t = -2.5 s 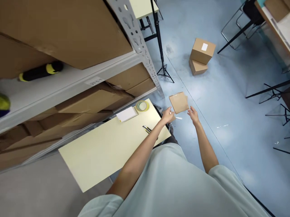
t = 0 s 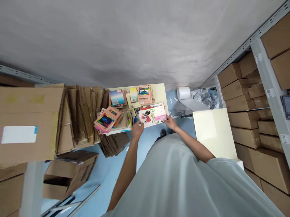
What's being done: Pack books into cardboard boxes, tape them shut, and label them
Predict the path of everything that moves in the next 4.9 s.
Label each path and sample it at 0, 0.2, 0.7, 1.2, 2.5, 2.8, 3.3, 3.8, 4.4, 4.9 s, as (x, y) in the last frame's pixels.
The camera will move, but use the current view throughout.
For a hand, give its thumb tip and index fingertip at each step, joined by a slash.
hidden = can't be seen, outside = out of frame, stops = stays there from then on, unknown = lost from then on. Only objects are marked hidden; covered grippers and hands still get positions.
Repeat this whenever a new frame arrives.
white and pink book titled Beautiful: (152, 116) (155, 118) (186, 137) (228, 168) (270, 164) (271, 164) (273, 168) (277, 177) (273, 177) (272, 170)
left hand: (143, 123)/(143, 121) (145, 126)/(145, 124) (174, 125)/(176, 121) (211, 148)/(209, 142) (252, 152)/(241, 147) (252, 152)/(241, 146) (251, 153)/(239, 149) (252, 158)/(239, 154) (248, 156)/(240, 149) (254, 170)/(245, 161)

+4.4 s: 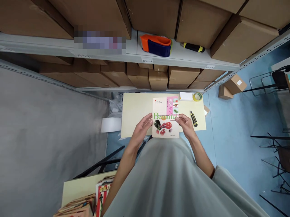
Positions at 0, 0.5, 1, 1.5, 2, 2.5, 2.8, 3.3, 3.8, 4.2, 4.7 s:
white and pink book titled Beautiful: (165, 118) (162, 111) (161, 116) (163, 115) (162, 113) (169, 116) (167, 117) (166, 114) (167, 119) (160, 116) (162, 116)
left hand: (153, 120)/(153, 115) (165, 122)/(163, 116) (152, 116)/(155, 114) (156, 116)/(157, 111) (161, 117)/(161, 112) (160, 116)/(157, 110) (157, 118)/(157, 116) (171, 125)/(168, 118) (165, 122)/(165, 120) (144, 115)/(145, 117) (146, 115)/(147, 116)
right hand: (175, 117)/(176, 120) (162, 124)/(161, 121) (169, 116)/(171, 112) (171, 116)/(171, 117) (166, 117)/(169, 106) (176, 113)/(169, 113) (175, 114)/(169, 115) (176, 114)/(162, 113) (165, 124)/(162, 116) (175, 119)/(170, 115) (176, 118)/(171, 114)

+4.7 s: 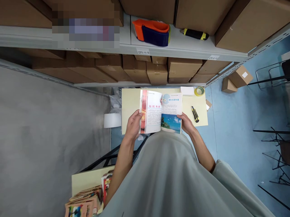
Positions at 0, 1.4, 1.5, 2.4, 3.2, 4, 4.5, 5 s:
white and pink book titled Beautiful: (161, 113) (175, 112) (171, 110) (160, 112) (136, 111) (134, 113) (131, 101) (132, 98)
left hand: (144, 112)/(146, 113) (176, 116)/(173, 114) (174, 113)/(170, 113) (151, 116)/(155, 114) (124, 111)/(125, 106) (118, 113)/(122, 110) (123, 105)/(123, 102) (120, 115)/(119, 112)
right hand: (176, 116)/(171, 110) (184, 109)/(182, 106) (183, 109)/(182, 104) (164, 112)/(161, 113) (136, 109)/(138, 109) (136, 109)/(140, 111) (138, 102)/(136, 100) (151, 109)/(153, 106)

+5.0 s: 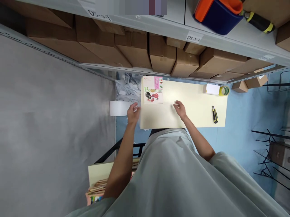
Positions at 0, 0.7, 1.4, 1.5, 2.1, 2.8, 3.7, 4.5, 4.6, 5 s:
translucent white foam wrap sheet: (156, 115) (168, 118) (207, 112) (211, 112) (198, 111) (183, 112) (179, 113) stops
yellow and black utility knives: (215, 115) (215, 115) (215, 115) (215, 115) (215, 115) (215, 115) (215, 108) (241, 33) (241, 32) (248, 40)
right hand: (173, 105)/(175, 101) (171, 116)/(170, 116) (205, 112)/(205, 112) (209, 112)/(209, 112) (208, 112)/(207, 111) (201, 109)/(200, 108) (216, 111)/(216, 108) (247, 39)/(240, 32) (248, 39)/(242, 31) (182, 94)/(179, 91)

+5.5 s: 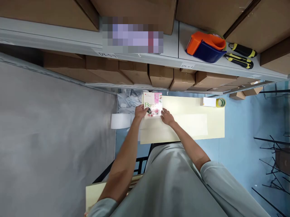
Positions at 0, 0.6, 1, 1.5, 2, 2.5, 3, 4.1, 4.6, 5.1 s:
white and pink book titled Beautiful: (153, 105) (183, 113) (196, 123) (196, 122) (195, 122) (196, 122) (204, 124) (189, 124) (188, 124) (204, 125)
translucent white foam wrap sheet: (176, 125) (176, 125) (176, 125) (176, 125) (176, 125) (178, 125) (184, 127) (168, 127) (167, 126) (183, 127)
left hand: (148, 108)/(146, 105) (174, 117)/(174, 114) (190, 125)/(189, 123) (189, 125)/(188, 123) (190, 125)/(188, 123) (192, 126)/(190, 123) (201, 130)/(200, 126) (183, 126)/(182, 124) (183, 126)/(181, 124) (199, 127)/(197, 126)
right hand: (161, 117)/(159, 113) (187, 113)/(186, 111) (203, 123)/(201, 123) (205, 123)/(201, 121) (202, 123)/(201, 122) (201, 124)/(201, 123) (209, 126)/(211, 129) (194, 124)/(195, 125) (192, 124)/(192, 125) (209, 126)/(207, 125)

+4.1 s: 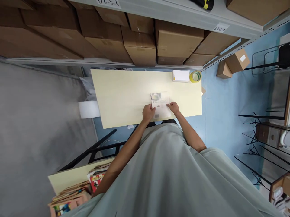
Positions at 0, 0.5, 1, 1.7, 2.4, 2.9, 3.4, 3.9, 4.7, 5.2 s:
white and pink book titled Beautiful: (161, 105) (160, 105) (178, 105) (182, 104) (171, 107) (172, 106) (190, 102) (182, 102) (171, 104) (170, 105)
translucent white foam wrap sheet: (134, 109) (130, 108) (148, 108) (149, 108) (138, 110) (139, 109) (153, 106) (146, 107) (137, 108) (134, 110)
left hand: (154, 108)/(153, 106) (153, 107)/(153, 106) (173, 107)/(171, 106) (177, 110)/(177, 107) (164, 112)/(164, 108) (168, 109)/(165, 106) (185, 106)/(182, 103) (178, 105)/(177, 103) (164, 107)/(163, 104) unknown
right hand: (167, 105)/(169, 105) (163, 105)/(165, 105) (182, 105)/(181, 104) (183, 108)/(182, 107) (177, 109)/(179, 109) (176, 106)/(177, 108) (195, 101)/(194, 104) (181, 104)/(181, 103) (176, 101)/(178, 98) (190, 39)/(189, 29)

